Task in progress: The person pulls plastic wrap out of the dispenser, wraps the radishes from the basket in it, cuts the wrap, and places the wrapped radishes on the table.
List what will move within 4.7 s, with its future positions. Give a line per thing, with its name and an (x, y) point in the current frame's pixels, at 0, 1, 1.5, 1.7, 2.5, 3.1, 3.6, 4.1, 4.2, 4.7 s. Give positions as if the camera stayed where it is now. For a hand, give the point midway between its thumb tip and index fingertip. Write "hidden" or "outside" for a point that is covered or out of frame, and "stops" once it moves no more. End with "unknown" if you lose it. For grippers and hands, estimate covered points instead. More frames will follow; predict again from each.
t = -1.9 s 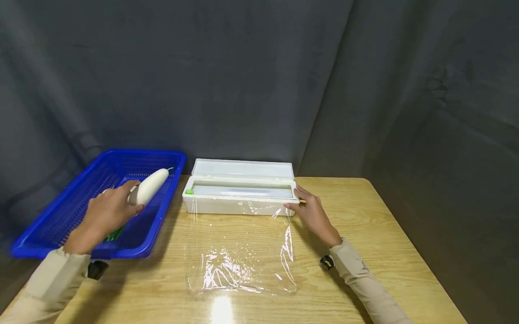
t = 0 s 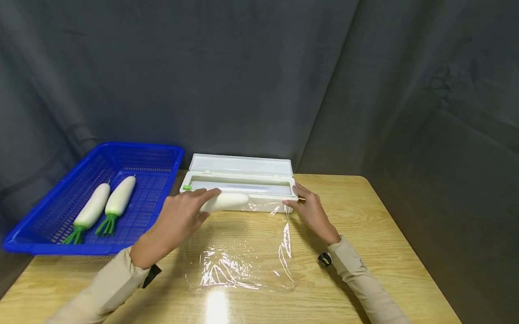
white radish with green leaves: hidden (242, 240) (240, 245) (241, 248) (240, 251) stops

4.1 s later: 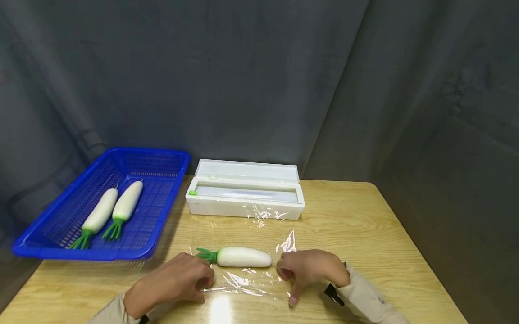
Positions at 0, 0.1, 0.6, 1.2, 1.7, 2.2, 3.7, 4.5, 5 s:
white radish with green leaves: (241, 257) (241, 257) (241, 257) (241, 257) (241, 257) (241, 257) (243, 248) (244, 241) (246, 235)
clear plastic wrap sheet: (244, 257) (244, 256) (246, 254) (246, 246) (246, 241) (246, 241) (246, 233) (246, 229) (248, 227)
left hand: (204, 300) (203, 298) (204, 291) (205, 266) (206, 247) (204, 245) (233, 252) (237, 244) (238, 237)
right hand: (294, 297) (297, 300) (303, 293) (308, 277) (302, 260) (296, 256) (261, 254) (260, 246) (262, 240)

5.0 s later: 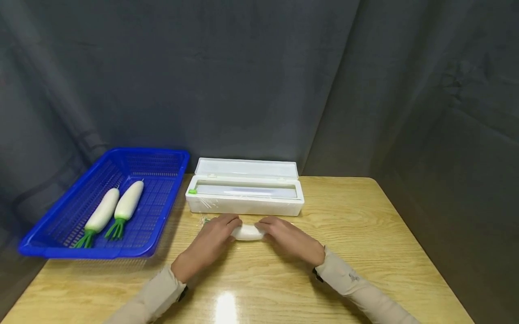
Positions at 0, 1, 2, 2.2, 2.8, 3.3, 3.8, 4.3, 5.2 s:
left hand: (238, 234) (238, 229) (240, 226) (240, 227) (227, 207) (202, 191) (197, 195) stops
right hand: (261, 237) (273, 231) (260, 227) (259, 227) (260, 228) (260, 228) (259, 229) (250, 218) (223, 196)

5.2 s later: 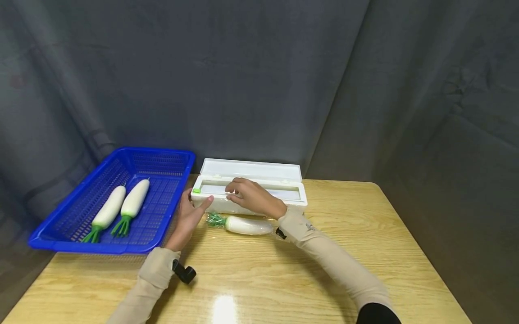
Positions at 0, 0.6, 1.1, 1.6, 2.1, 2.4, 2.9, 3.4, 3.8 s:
right hand: (227, 197) (207, 194) (199, 195) (201, 194) stops

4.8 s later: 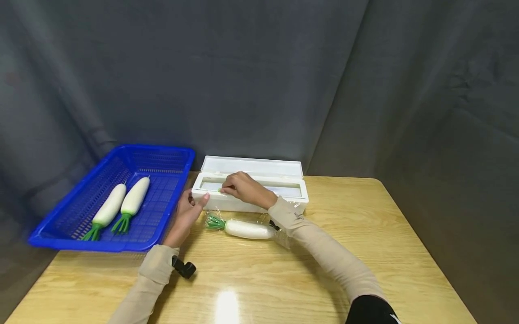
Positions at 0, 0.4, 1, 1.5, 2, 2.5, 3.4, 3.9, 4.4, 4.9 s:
green slide cutter: hidden (235, 191) (248, 193) (260, 193) (272, 195) (280, 196) (296, 196) (299, 197) stops

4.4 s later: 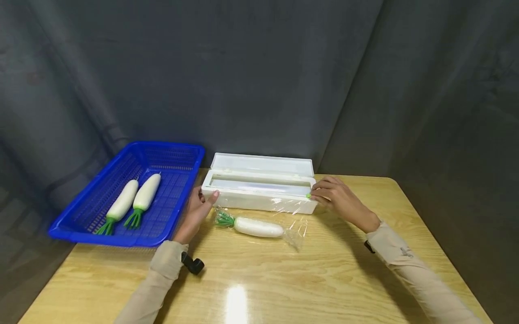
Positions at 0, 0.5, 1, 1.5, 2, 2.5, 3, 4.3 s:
left hand: (211, 190) (211, 190) (211, 191) (212, 190) (213, 190) (210, 189) (230, 203) (256, 229)
right hand: (314, 199) (313, 198) (283, 220) (270, 235) (271, 234) (269, 236) (270, 235) (280, 233)

